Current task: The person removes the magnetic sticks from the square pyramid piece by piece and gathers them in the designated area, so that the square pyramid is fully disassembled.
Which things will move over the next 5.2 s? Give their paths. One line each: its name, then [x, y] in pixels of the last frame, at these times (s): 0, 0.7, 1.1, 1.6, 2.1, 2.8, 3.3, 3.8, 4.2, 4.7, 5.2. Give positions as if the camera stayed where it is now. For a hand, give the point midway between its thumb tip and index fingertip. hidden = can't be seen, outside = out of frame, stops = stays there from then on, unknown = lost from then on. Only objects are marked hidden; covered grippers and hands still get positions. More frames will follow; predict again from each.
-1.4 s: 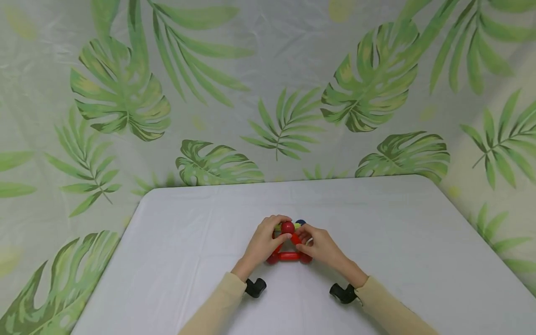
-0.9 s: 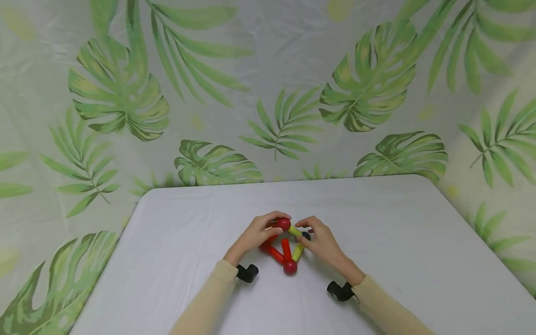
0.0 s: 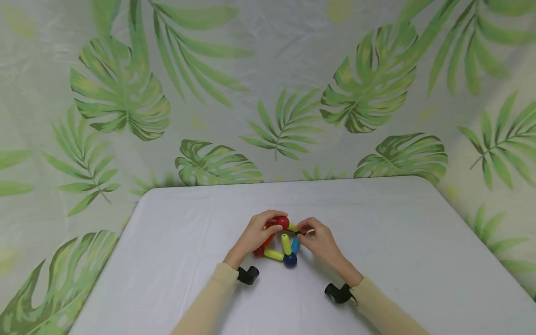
red magnetic ball: [283, 222] [288, 224] [287, 228] [281, 214] [276, 204] stops
red magnetic ball: [259, 251] hidden hidden hidden [264, 232] stops
dark blue magnetic ball: [290, 261] [268, 257] [268, 264] stops
dark blue magnetic ball: [299, 233] [300, 255] [303, 264] stops
red magnetic stick: hidden hidden hidden [274, 232] [274, 232] [274, 232] [274, 229] [247, 210] [242, 208] stops
yellow magnetic stick: [286, 245] [272, 245] [275, 249] stops
yellow magnetic stick: [292, 227] [293, 240] [296, 250] stops
yellow magnetic stick: [274, 255] hidden hidden [266, 247] stops
light blue magnetic stick: [296, 245] [284, 254] [285, 264] stops
left hand: [289, 219] [292, 220] [295, 229] [286, 212] [281, 202] [274, 208] [279, 228] [254, 209] [249, 206] [279, 249] [282, 247]

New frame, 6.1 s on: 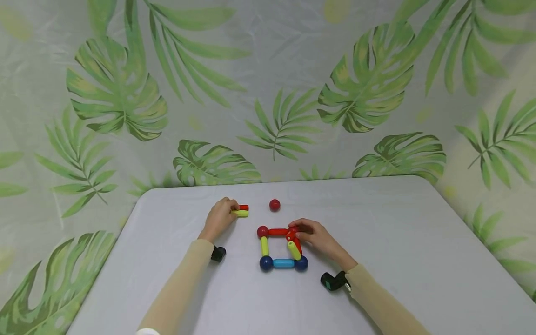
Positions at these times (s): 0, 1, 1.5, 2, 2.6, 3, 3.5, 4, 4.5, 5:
red magnetic ball: [263, 232] [263, 232] [263, 232] [263, 232] [263, 232] [263, 232] [263, 232] [263, 233] [266, 233] [262, 198]
red magnetic stick: [290, 235] [284, 233] [242, 219] [240, 217] stops
yellow magnetic stick: [294, 250] [294, 250] [294, 250] [294, 250] [290, 253] [264, 235] [240, 222] stops
left hand: [241, 212] [284, 234] [242, 218] [238, 213] [295, 252] [266, 233] [239, 220] [262, 228] [276, 234] [269, 197]

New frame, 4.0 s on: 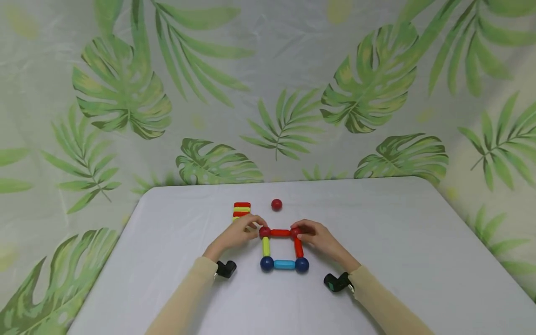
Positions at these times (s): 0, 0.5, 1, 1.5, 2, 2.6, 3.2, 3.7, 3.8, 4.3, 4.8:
red magnetic ball: [265, 232] [268, 232] [264, 198] [267, 199] stops
red magnetic stick: [281, 233] [281, 233] [281, 233] [281, 233] [286, 234] [263, 225] [244, 225] stops
yellow magnetic stick: [266, 247] [266, 247] [266, 247] [266, 247] [266, 247] [266, 247] [266, 247] [269, 246] [268, 244] [245, 231] [242, 229]
left hand: [264, 228] [278, 234] [271, 196] [272, 195] [286, 234] [264, 226] [252, 223] [274, 245] [271, 242] [244, 230] [267, 245]

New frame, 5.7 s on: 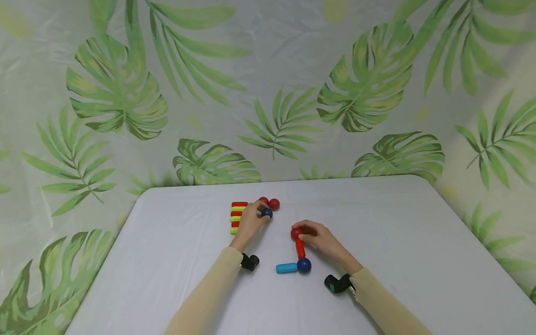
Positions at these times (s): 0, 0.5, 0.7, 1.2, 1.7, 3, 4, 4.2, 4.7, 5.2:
red magnetic ball: [296, 234] [296, 233] [296, 233] [296, 233] [296, 233] [304, 240] [304, 240] [302, 243] [299, 245] [298, 245]
dark blue magnetic ball: [304, 265] [304, 265] [304, 265] [304, 265] [304, 265] [270, 243] [264, 215] stops
light blue magnetic stick: [286, 268] [286, 268] [287, 267] [267, 245] [240, 235] stops
red magnetic stick: [300, 248] [300, 248] [300, 248] [300, 248] [300, 248] [288, 246] [288, 245] [287, 246] [284, 247] [280, 248]
left hand: [272, 212] [282, 231] [291, 264] [272, 245] [241, 234] [280, 243] [280, 237] [289, 246] [285, 247] [281, 248]
right hand: [299, 231] [299, 231] [299, 231] [298, 231] [299, 231] [305, 238] [305, 238] [305, 239] stops

